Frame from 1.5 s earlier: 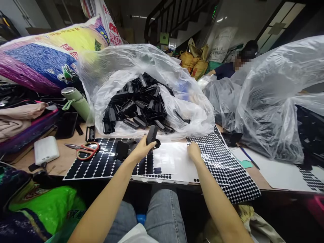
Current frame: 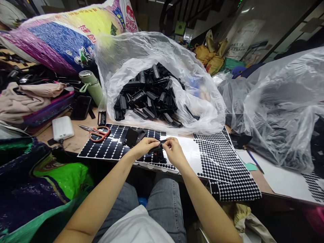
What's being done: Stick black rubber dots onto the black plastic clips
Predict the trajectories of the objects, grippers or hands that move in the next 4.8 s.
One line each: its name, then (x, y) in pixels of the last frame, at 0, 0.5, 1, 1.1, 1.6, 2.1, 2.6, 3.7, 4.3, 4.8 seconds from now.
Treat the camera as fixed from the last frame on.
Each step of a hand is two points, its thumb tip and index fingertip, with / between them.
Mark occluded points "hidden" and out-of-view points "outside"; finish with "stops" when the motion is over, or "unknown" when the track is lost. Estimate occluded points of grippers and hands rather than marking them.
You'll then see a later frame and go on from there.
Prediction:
black plastic clip: (157, 144) (154, 137) (151, 139) (148, 143) (146, 141) (148, 148) (151, 158) (154, 149) (147, 141) (149, 148)
black plastic clip: (157, 155) (157, 155) (157, 155) (157, 155) (153, 147) (146, 154) (150, 163) (154, 151) (151, 148) (150, 154)
left hand: (161, 143)/(162, 147) (154, 139)/(151, 140) (151, 141)/(146, 145) (148, 140)/(144, 145) (143, 141)/(144, 146) (147, 147)/(151, 150) (155, 154)/(157, 157) (152, 147)/(153, 152) (150, 146)/(150, 145) (149, 150)/(151, 154)
right hand: (164, 144)/(164, 147) (165, 135)/(167, 134) (164, 134)/(164, 134) (162, 134)/(162, 135) (156, 139)/(158, 142) (160, 147)/(161, 151) (157, 159)/(157, 163) (164, 155)/(168, 152) (166, 159)/(166, 161) (163, 158)/(163, 161)

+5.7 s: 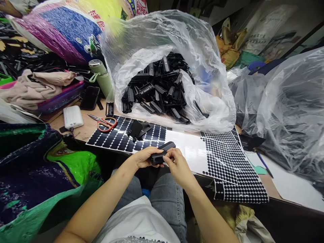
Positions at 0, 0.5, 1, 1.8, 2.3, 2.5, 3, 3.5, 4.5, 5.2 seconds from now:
black plastic clip: (165, 147) (164, 147) (166, 144) (170, 148) (162, 145) (70, 133) hidden hidden hidden hidden
black plastic clip: (160, 158) (162, 156) (167, 152) (168, 158) (165, 155) (77, 136) hidden hidden hidden hidden
black plastic clip: hidden hidden hidden hidden hidden hidden hidden (170, 111) (151, 143) (159, 151)
left hand: (164, 151)/(163, 155) (163, 150)/(163, 153) (164, 148)/(165, 150) (170, 151)/(169, 154) (163, 150)/(162, 152) (85, 144)/(72, 137) (113, 127)/(107, 118) (178, 111)/(167, 108) (152, 148)/(151, 139) (158, 157)/(160, 147)
right hand: (165, 156)/(165, 160) (172, 154)/(175, 151) (206, 170)/(205, 174) (179, 156)/(178, 160) (172, 155)/(178, 153) (168, 153)/(172, 151) (166, 156)/(169, 155) (185, 158)/(186, 159) (170, 129)/(169, 130) (174, 148)/(176, 152)

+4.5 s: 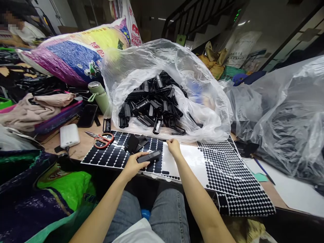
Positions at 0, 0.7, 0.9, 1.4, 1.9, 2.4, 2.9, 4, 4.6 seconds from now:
black plastic clip: (149, 157) (157, 166) (158, 166) (158, 165) (161, 165) (159, 165) (159, 165) (160, 169) (149, 165)
left hand: (150, 162)/(149, 153) (156, 173)/(158, 162) (157, 173)/(159, 162) (158, 172)/(159, 162) (160, 170)/(161, 161) (159, 171)/(159, 160) (159, 172)/(159, 161) (163, 174)/(163, 164) (149, 170)/(152, 164)
right hand: (167, 141)/(167, 142) (171, 162)/(174, 166) (172, 162)/(173, 166) (175, 160)/(177, 160) (199, 149)/(199, 148) (200, 149)/(200, 148) (199, 148)/(198, 148) (168, 167)/(167, 170) (158, 131)/(156, 127)

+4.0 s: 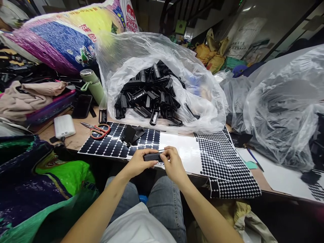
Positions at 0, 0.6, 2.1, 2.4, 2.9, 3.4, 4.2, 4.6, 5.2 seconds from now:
black plastic clip: (154, 157) (144, 153) (162, 145) (160, 141) (160, 145) (151, 137) (149, 136) (153, 139) (162, 141)
black plastic clip: hidden (155, 116) (166, 146) (163, 141) (163, 146) (153, 137) (151, 136) (156, 140) (164, 140)
left hand: (158, 161)/(158, 152) (144, 158)/(147, 153) (167, 163)/(166, 152) (161, 153)/(163, 148) (160, 157)/(164, 150) (154, 149)/(156, 142) (153, 148)/(155, 141) (156, 151)/(159, 144) (167, 156)/(168, 148)
right hand: (163, 155)/(162, 158) (154, 122)/(152, 118) (189, 146)/(192, 145) (192, 173)/(188, 165) (205, 163)/(206, 156) (214, 154)/(223, 155) (213, 154)/(223, 154) (225, 154)/(229, 156) (212, 148)/(214, 148)

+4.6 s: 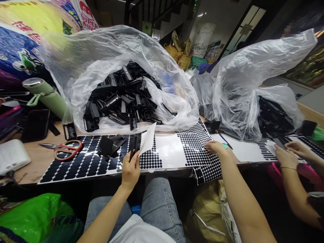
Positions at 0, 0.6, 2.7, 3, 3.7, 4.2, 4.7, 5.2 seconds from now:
black plastic clip: (133, 147) (143, 146) hidden hidden (142, 148) (138, 159) (124, 142) (126, 146)
black plastic clip: (137, 146) (145, 145) hidden hidden hidden hidden hidden (143, 140)
left hand: (138, 158)/(140, 151) (150, 161)/(150, 153) unknown
right hand: (203, 144)/(206, 145) (189, 142)/(192, 142) unknown

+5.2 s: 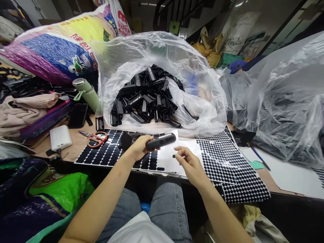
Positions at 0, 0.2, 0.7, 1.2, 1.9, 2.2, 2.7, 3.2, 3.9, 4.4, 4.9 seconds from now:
black plastic clip: (143, 144) (143, 146) (143, 151) stops
black plastic clip: (160, 142) (157, 157) (159, 163) (159, 159) (146, 158) (145, 157) (145, 159) (149, 165) (151, 168) (152, 168) (153, 169)
black rubber dot: (174, 156) (166, 155) hidden hidden hidden hidden hidden hidden hidden hidden hidden
black oblong rubber pad: hidden hidden hidden hidden hidden hidden (162, 152) (159, 159) (161, 163) stops
left hand: (154, 137)/(156, 141) (154, 150)/(154, 156) (156, 155)/(157, 162) (156, 153)/(155, 162) (144, 153)/(143, 161) (143, 152)/(142, 159) (141, 153)/(142, 161) (146, 157)/(146, 167) (149, 158)/(148, 168) (150, 159)/(149, 169) (151, 160)/(150, 170)
right hand: (177, 155)/(177, 159) (168, 154)/(168, 158) (167, 159)/(167, 163) (192, 138)/(191, 140) (163, 134)/(165, 134) (163, 133)/(165, 133) (165, 149)/(167, 152) (165, 160)/(173, 157) (167, 163)/(175, 161) (168, 163)/(173, 163) (167, 164)/(172, 164)

